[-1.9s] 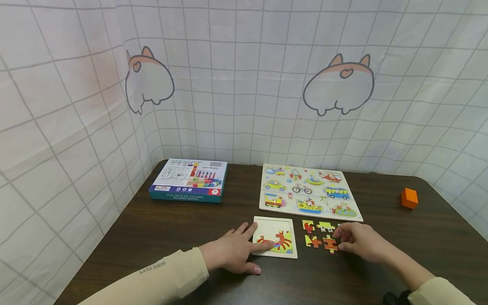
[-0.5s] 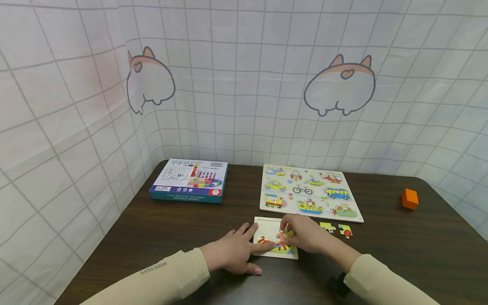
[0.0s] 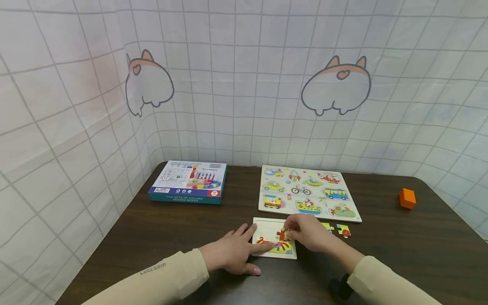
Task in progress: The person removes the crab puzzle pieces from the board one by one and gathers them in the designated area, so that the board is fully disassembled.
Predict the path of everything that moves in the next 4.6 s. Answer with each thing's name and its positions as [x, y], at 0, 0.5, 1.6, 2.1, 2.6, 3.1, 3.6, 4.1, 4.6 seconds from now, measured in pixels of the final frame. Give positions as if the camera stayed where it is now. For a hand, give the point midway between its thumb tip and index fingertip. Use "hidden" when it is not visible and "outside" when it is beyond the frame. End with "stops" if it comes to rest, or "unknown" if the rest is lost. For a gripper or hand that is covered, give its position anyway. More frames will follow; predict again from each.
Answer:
yellow-green puzzle piece with orange crab body side: [283, 235] [323, 230] [350, 249] [349, 249] [348, 247] [347, 247] [348, 247] [347, 247] hidden
right hand: [284, 231] [317, 227] [348, 240] [348, 245] [347, 244] [346, 244] [346, 244] [345, 240] [289, 237]

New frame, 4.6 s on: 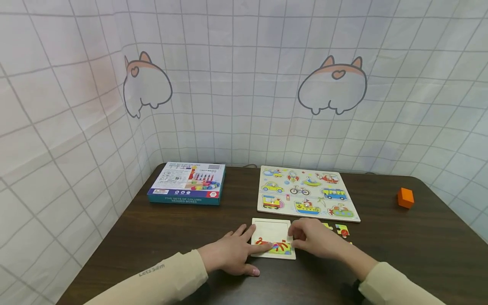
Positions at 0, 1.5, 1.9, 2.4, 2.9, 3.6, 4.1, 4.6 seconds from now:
yellow-green corner puzzle piece with red crab legs: [261, 242] [261, 242] [260, 244] [261, 243] [280, 230] [313, 255] [313, 261] [312, 261]
right hand: [288, 238] [270, 239] [261, 241] [259, 238] [278, 225] [310, 247] [314, 251] [314, 260]

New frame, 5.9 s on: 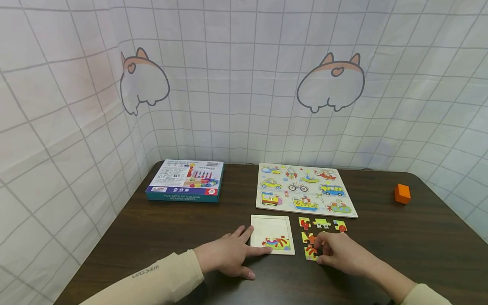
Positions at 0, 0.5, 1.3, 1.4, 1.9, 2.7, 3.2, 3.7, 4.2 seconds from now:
edge puzzle piece with purple and blue patch: [271, 243] [271, 243] [271, 243] [271, 243] [271, 243] [271, 244] [271, 243] [272, 241] [300, 233]
right hand: [311, 253] [311, 252] [308, 242] [302, 240] [267, 242] [268, 242] [269, 240] [268, 240] [296, 230]

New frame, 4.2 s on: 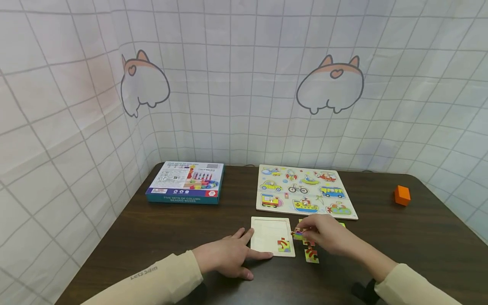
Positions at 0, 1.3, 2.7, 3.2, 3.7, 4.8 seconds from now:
edge puzzle piece with purple and blue patch: [300, 235] [332, 260] stops
right hand: [296, 231] [332, 256] [330, 257] [330, 257] [332, 246] [282, 241]

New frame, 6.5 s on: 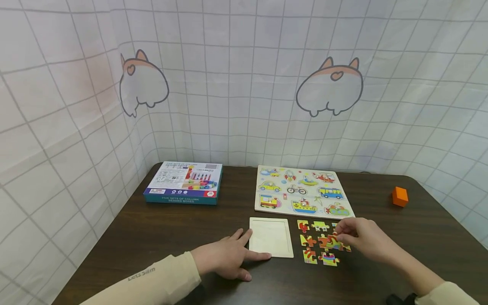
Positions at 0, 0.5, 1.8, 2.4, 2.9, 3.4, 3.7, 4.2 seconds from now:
corner puzzle piece with crab legs and blue patch: [335, 241] [353, 257] [349, 262] stops
right hand: [331, 235] [349, 248] [349, 260] [346, 257] unknown

